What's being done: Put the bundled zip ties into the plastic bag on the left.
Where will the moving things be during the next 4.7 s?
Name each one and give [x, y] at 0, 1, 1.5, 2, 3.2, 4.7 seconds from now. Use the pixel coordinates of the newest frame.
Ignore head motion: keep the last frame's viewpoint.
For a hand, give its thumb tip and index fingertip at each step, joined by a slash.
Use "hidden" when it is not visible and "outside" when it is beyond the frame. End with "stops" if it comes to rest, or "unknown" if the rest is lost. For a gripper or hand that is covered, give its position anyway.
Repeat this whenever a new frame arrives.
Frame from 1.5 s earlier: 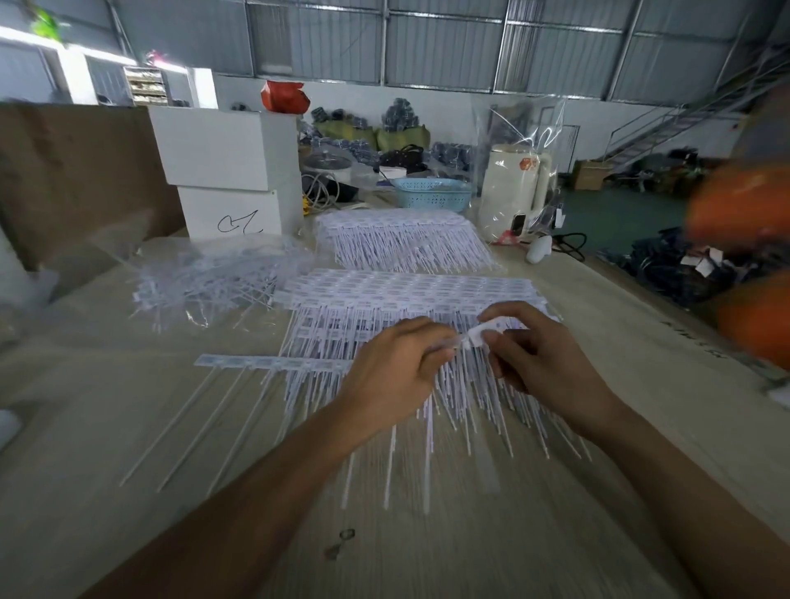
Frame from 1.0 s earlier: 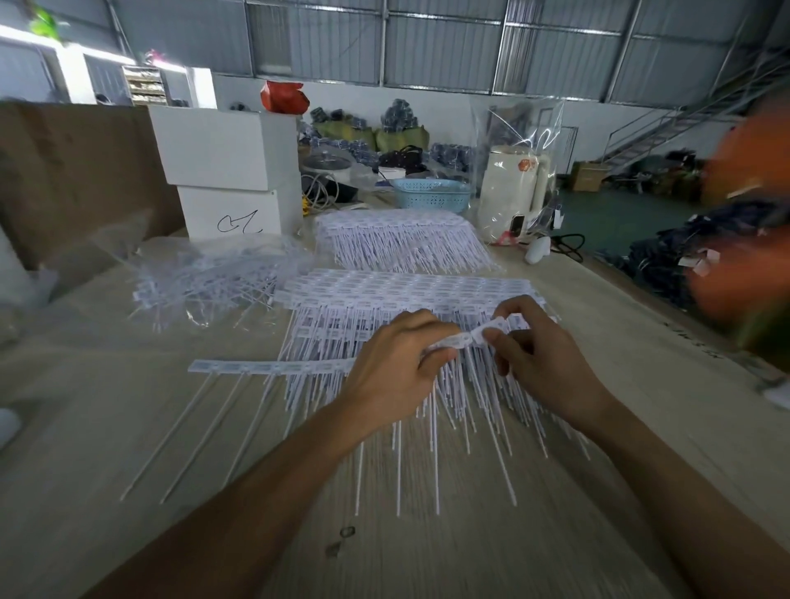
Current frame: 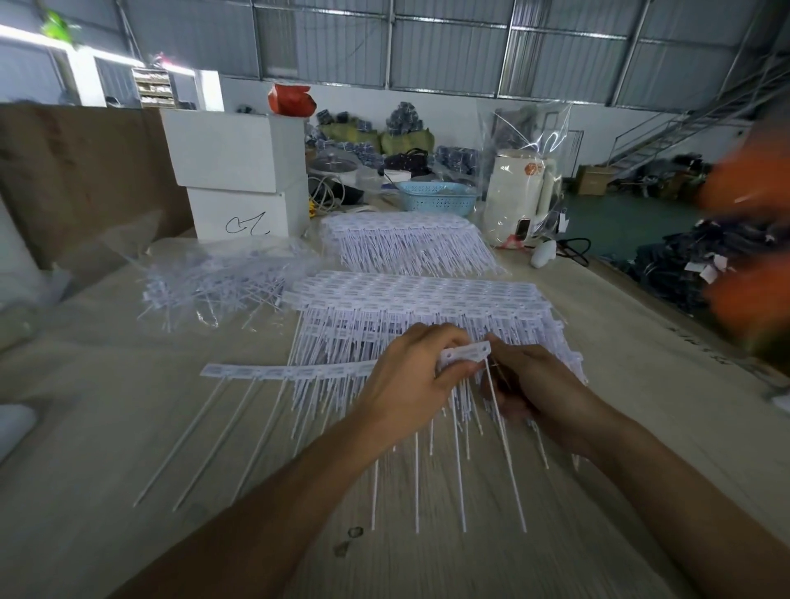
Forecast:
bundle of separated white zip ties: hidden hidden [559, 374] [531, 382] [504, 369] [493, 372]
left hand: [476, 363]/[470, 350] [448, 342]/[458, 344] [452, 346]/[465, 332] [467, 366]/[468, 343] [446, 343]/[453, 337] [446, 343]/[461, 319]
right hand: [484, 328]/[478, 378] [484, 336]/[485, 366] [534, 319]/[531, 340] [505, 328]/[498, 370] [476, 333]/[488, 366] [468, 342]/[463, 372]

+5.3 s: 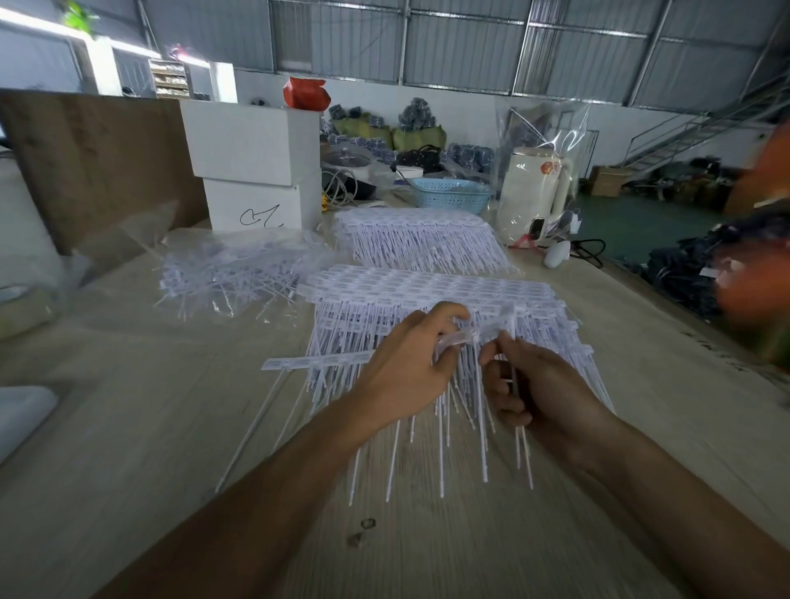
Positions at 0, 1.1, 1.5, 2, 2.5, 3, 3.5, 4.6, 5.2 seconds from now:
strip of white tag zip ties: [364, 357] [352, 365] [340, 371] [338, 374] [331, 373] [347, 370] [332, 365] [370, 375] [338, 369]
bundle of separated white zip ties: [512, 371] [512, 345] [513, 345] [509, 342] [509, 344] [500, 344] [489, 350] [500, 354] [506, 346]
left hand: [453, 343]/[471, 312] [458, 354]/[464, 331] [456, 350]/[456, 354] [456, 338]/[466, 334] [452, 335]/[464, 329] [464, 343]/[465, 335] [451, 319]/[446, 313] [472, 379]/[492, 331] [454, 359]/[461, 350]
right hand: [495, 333]/[479, 361] [481, 340]/[480, 373] [485, 342]/[485, 371] [481, 341]/[509, 373] [489, 338]/[498, 375] [482, 343]/[475, 374] [480, 346]/[485, 387] [471, 351]/[501, 381] [485, 336]/[486, 373]

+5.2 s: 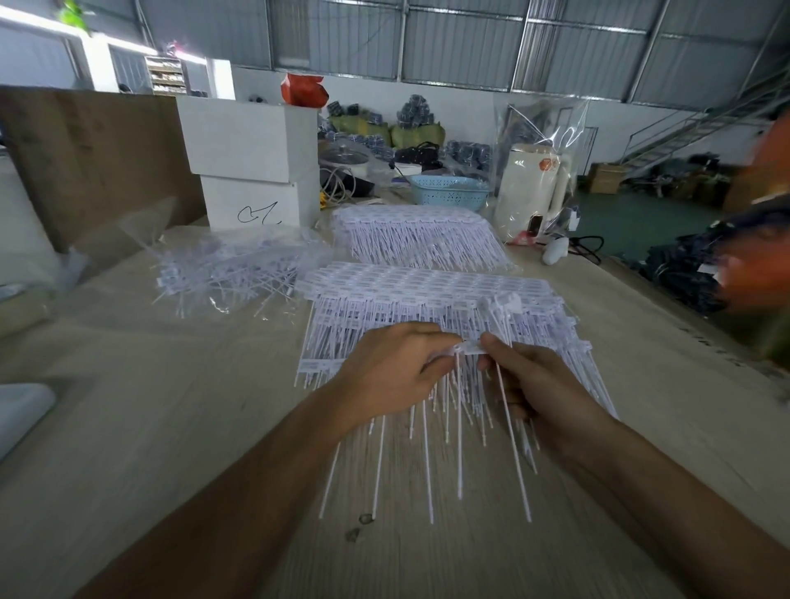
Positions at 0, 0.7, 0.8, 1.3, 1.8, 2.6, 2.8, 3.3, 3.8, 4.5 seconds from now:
strip of white tag zip ties: [336, 366] [433, 357] [433, 355] [376, 413] [344, 366] [439, 347] [454, 346] [427, 405] [434, 377] [441, 347]
left hand: [452, 355]/[459, 346] [454, 357]/[470, 341] [456, 352]/[470, 337] [440, 344]/[462, 326] [449, 342]/[467, 303] [458, 352]/[463, 331] [453, 353]/[461, 333] [449, 339]/[450, 352] [452, 341]/[467, 335] [452, 344]/[463, 335]
right hand: [482, 332]/[484, 369] [482, 341]/[476, 376] [484, 335]/[481, 367] [479, 341]/[496, 384] [484, 340]/[478, 370] [480, 342]/[489, 364] [476, 348]/[482, 370] [478, 349]/[497, 372] [479, 342]/[492, 367] [489, 342]/[491, 361]

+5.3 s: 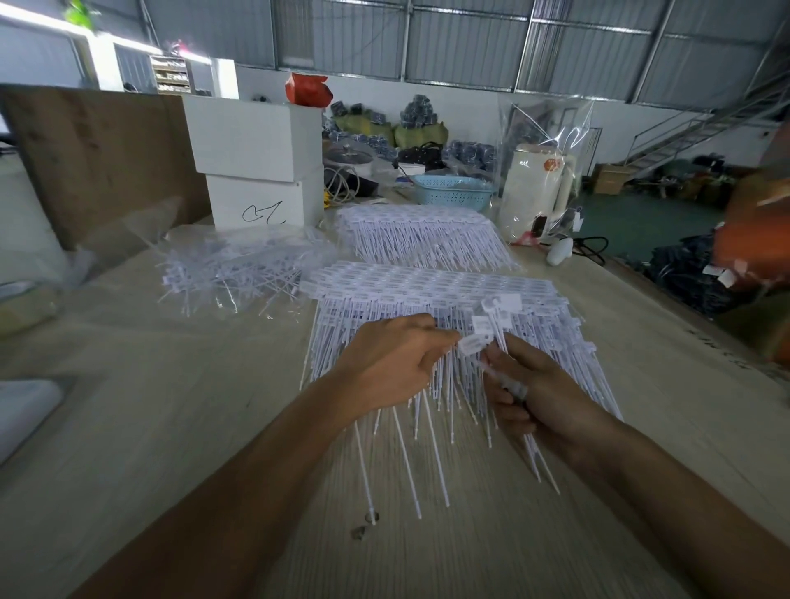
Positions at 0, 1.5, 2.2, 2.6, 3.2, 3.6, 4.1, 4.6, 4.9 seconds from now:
strip of white tag zip ties: [397, 417] [408, 373] [443, 339] [450, 332] [423, 392] [431, 379] [423, 381] [451, 339] [438, 377]
bundle of separated white zip ties: [500, 346] [515, 350] [508, 348] [518, 340] [516, 348] [518, 343] [519, 343] [515, 350] [504, 351]
left hand: [437, 341]/[464, 331] [466, 325]/[482, 314] [463, 333]/[480, 302] [452, 344]/[471, 305] [457, 341]/[462, 352] [460, 334]/[485, 322] [449, 327]/[468, 319] [457, 330]/[479, 321] [464, 328]/[474, 335]
right hand: [485, 345]/[485, 370] [506, 328]/[492, 352] [496, 328]/[474, 358] [491, 338]/[483, 354] [487, 348]/[491, 364] [491, 336]/[499, 373] [493, 332]/[519, 371] [493, 333]/[499, 373] [484, 339]/[486, 380]

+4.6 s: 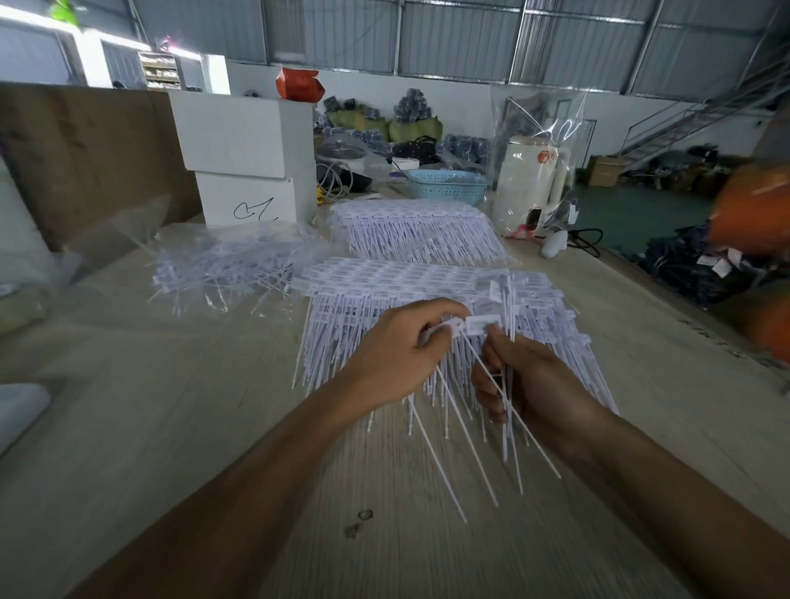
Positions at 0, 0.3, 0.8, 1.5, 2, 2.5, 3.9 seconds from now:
strip of white tag zip ties: [444, 333] [432, 372] [423, 358] [443, 338] [450, 340] [442, 353] [429, 332]
bundle of separated white zip ties: [509, 343] [498, 344] [498, 345] [517, 330] [521, 334] [524, 334] [513, 340]
left hand: [451, 324]/[472, 315] [457, 322]/[467, 328] [441, 303]/[450, 311] [465, 345]/[456, 315] [462, 345]/[462, 322] [450, 331]/[460, 341] [438, 304]/[451, 304]
right hand: [487, 326]/[493, 367] [477, 333]/[480, 374] [479, 336]/[462, 373] [491, 320]/[487, 357] [487, 327]/[481, 358] [490, 329]/[486, 365] [486, 328]/[513, 373]

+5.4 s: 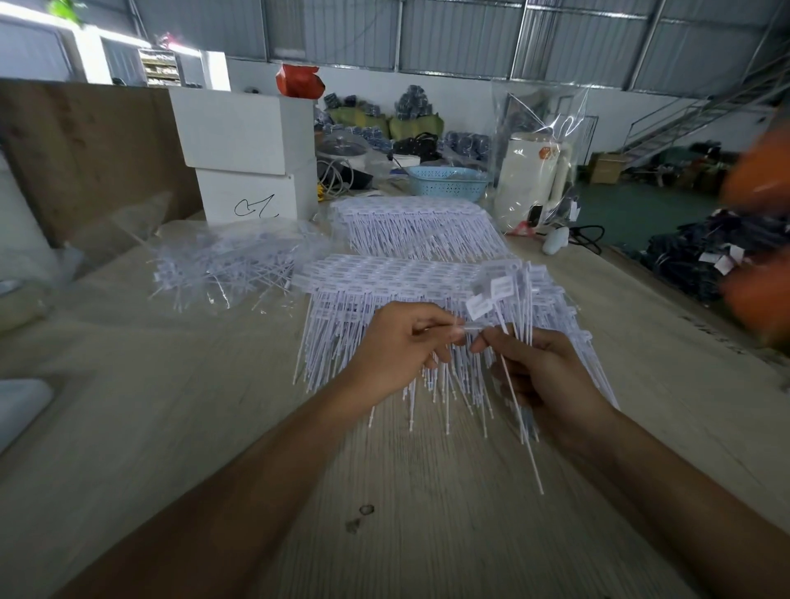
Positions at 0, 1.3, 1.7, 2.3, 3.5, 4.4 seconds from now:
strip of white tag zip ties: [454, 327] [432, 320] [444, 322] [409, 299] [446, 309] hidden
bundle of separated white zip ties: [518, 331] [503, 338] [506, 335] [506, 336] [495, 341] [493, 342]
left hand: [454, 329]/[460, 324] [427, 307]/[439, 315] [447, 313]/[453, 327] [442, 289]/[442, 300] [448, 318]/[454, 272] [413, 288]/[425, 273]
right hand: [487, 329]/[475, 354] [477, 336]/[484, 369] [483, 330]/[483, 364] [484, 326]/[460, 358] [470, 336]/[457, 364] [472, 340]/[473, 365]

